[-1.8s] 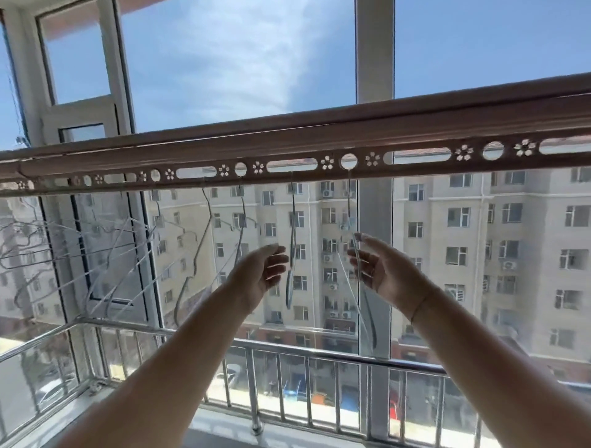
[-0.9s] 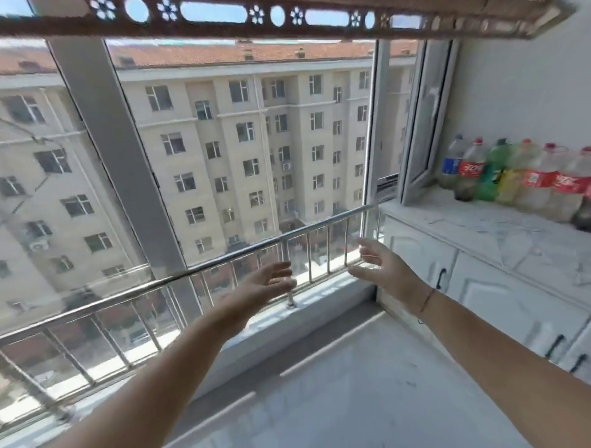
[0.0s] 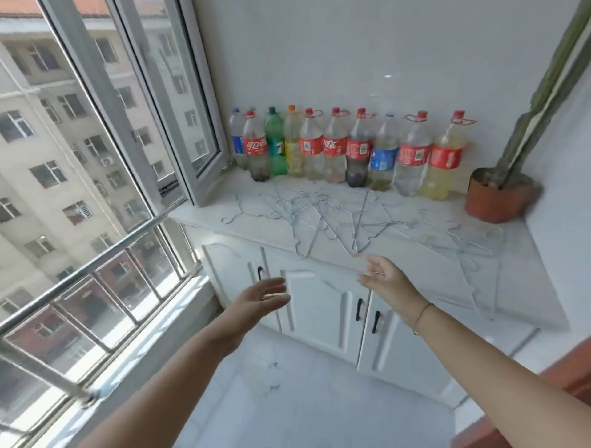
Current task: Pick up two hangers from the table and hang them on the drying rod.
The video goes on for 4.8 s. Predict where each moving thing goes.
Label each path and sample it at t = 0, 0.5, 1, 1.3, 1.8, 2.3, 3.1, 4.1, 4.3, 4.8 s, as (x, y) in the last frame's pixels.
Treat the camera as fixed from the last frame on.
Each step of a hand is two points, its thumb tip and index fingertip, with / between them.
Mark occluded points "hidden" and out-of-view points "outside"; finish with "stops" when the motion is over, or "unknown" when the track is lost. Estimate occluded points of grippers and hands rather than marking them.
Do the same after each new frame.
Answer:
lavender wire hanger: (487, 270) (487, 270) (487, 270) (471, 266) (471, 256) (479, 257) (468, 256) (351, 211) (349, 209) (340, 196)
pale teal wire hanger: (427, 236) (427, 236) (427, 236) (427, 236) (427, 236) (427, 236) (427, 236) (422, 233) (421, 227) (426, 203)
left hand: (289, 299)/(289, 280) (353, 230)/(356, 228) (423, 234)/(422, 239) (446, 237)/(442, 243) (464, 223)/(467, 231) (488, 222)/(497, 229) (472, 222)/(481, 228) (357, 186)/(362, 188) (355, 183)/(360, 186) (346, 169)/(352, 171)
right hand: (356, 276)/(363, 257) (420, 246)/(426, 243) (460, 243)/(462, 242) (453, 239)/(452, 238) (475, 221)/(471, 221) (503, 222)/(493, 221) (486, 221)/(477, 222) (419, 207)/(417, 209) (418, 201)/(413, 203) (431, 189)/(427, 188)

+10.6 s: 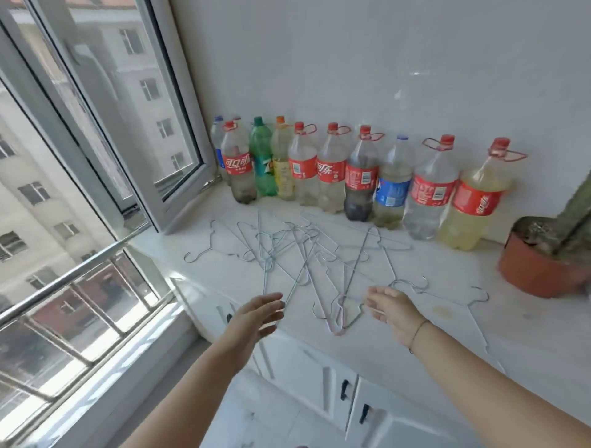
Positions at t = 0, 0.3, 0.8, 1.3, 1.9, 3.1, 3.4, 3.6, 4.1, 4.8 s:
lavender wire hanger: (353, 236) (353, 236) (353, 236) (348, 235) (338, 267) (310, 259) (270, 248) (255, 242) (251, 237) (229, 234)
left hand: (279, 304)/(284, 296) (298, 255)/(301, 251) (299, 238)/(301, 237) (300, 237)/(303, 236) (328, 216)/(337, 219) (319, 215)/(326, 213) (274, 199)/(285, 200) (256, 191)/(269, 192) (246, 193)/(257, 189) (225, 190)/(238, 188)
right hand: (365, 292)/(364, 289) (355, 251)/(354, 249) (331, 236)/(335, 237) (333, 223)/(333, 231) (335, 204)/(326, 215) (351, 232)/(342, 234) (318, 213)/(310, 216) (290, 206)/(284, 207) (273, 205)/(277, 201) (268, 207)/(263, 207)

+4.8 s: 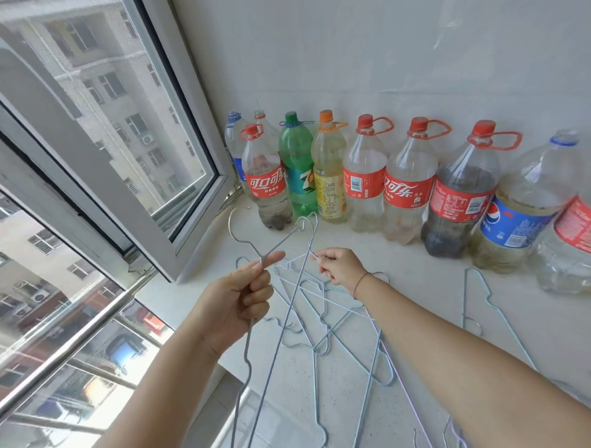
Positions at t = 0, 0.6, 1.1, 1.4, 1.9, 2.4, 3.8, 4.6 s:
lavender wire hanger: (271, 323) outside hidden hidden hidden hidden hidden hidden
light blue wire hanger: (312, 286) (352, 385) outside hidden hidden hidden hidden hidden
left hand: (263, 269)/(282, 258) outside/(313, 385) unknown
right hand: (320, 259)/(312, 257) (350, 337)/(334, 334) outside unknown

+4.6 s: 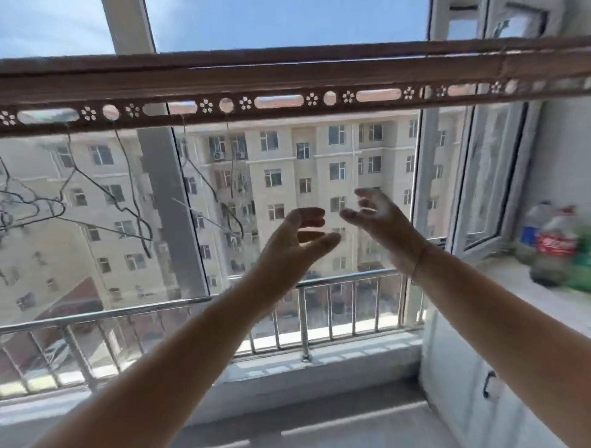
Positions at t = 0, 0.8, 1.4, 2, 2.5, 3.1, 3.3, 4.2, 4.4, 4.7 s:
pale teal wire hanger: outside outside outside outside outside outside outside (390, 206) (347, 204) (322, 196)
light blue wire hanger: hidden hidden outside outside outside outside outside (433, 194) (389, 183) (353, 182)
left hand: (337, 235)/(328, 211) outside (580, 356)/(571, 358) (575, 343)/(578, 349) outside outside (586, 284)/(587, 281) (376, 158)/(372, 145) (337, 155)/(335, 143) (309, 149)/(305, 139)
right hand: (341, 208)/(352, 190) outside outside outside outside outside outside (425, 162)/(412, 153) (378, 150)/(368, 140) (345, 148)/(333, 141)

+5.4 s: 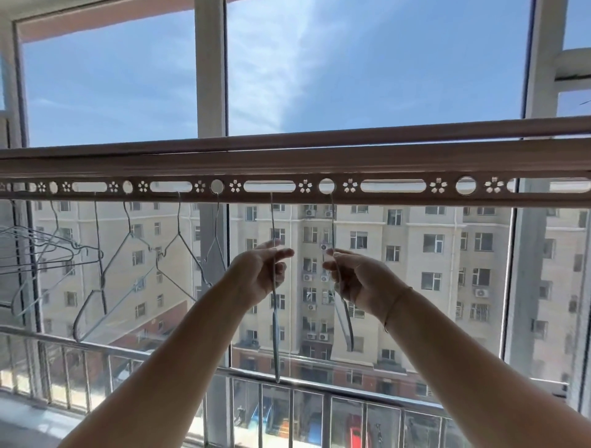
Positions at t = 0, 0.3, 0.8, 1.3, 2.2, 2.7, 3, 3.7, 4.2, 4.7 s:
left hand: (278, 254)/(285, 243) (272, 270)/(287, 271) (357, 447)/outside outside unknown
right hand: (333, 259)/(321, 252) (343, 278)/(335, 276) outside outside unknown

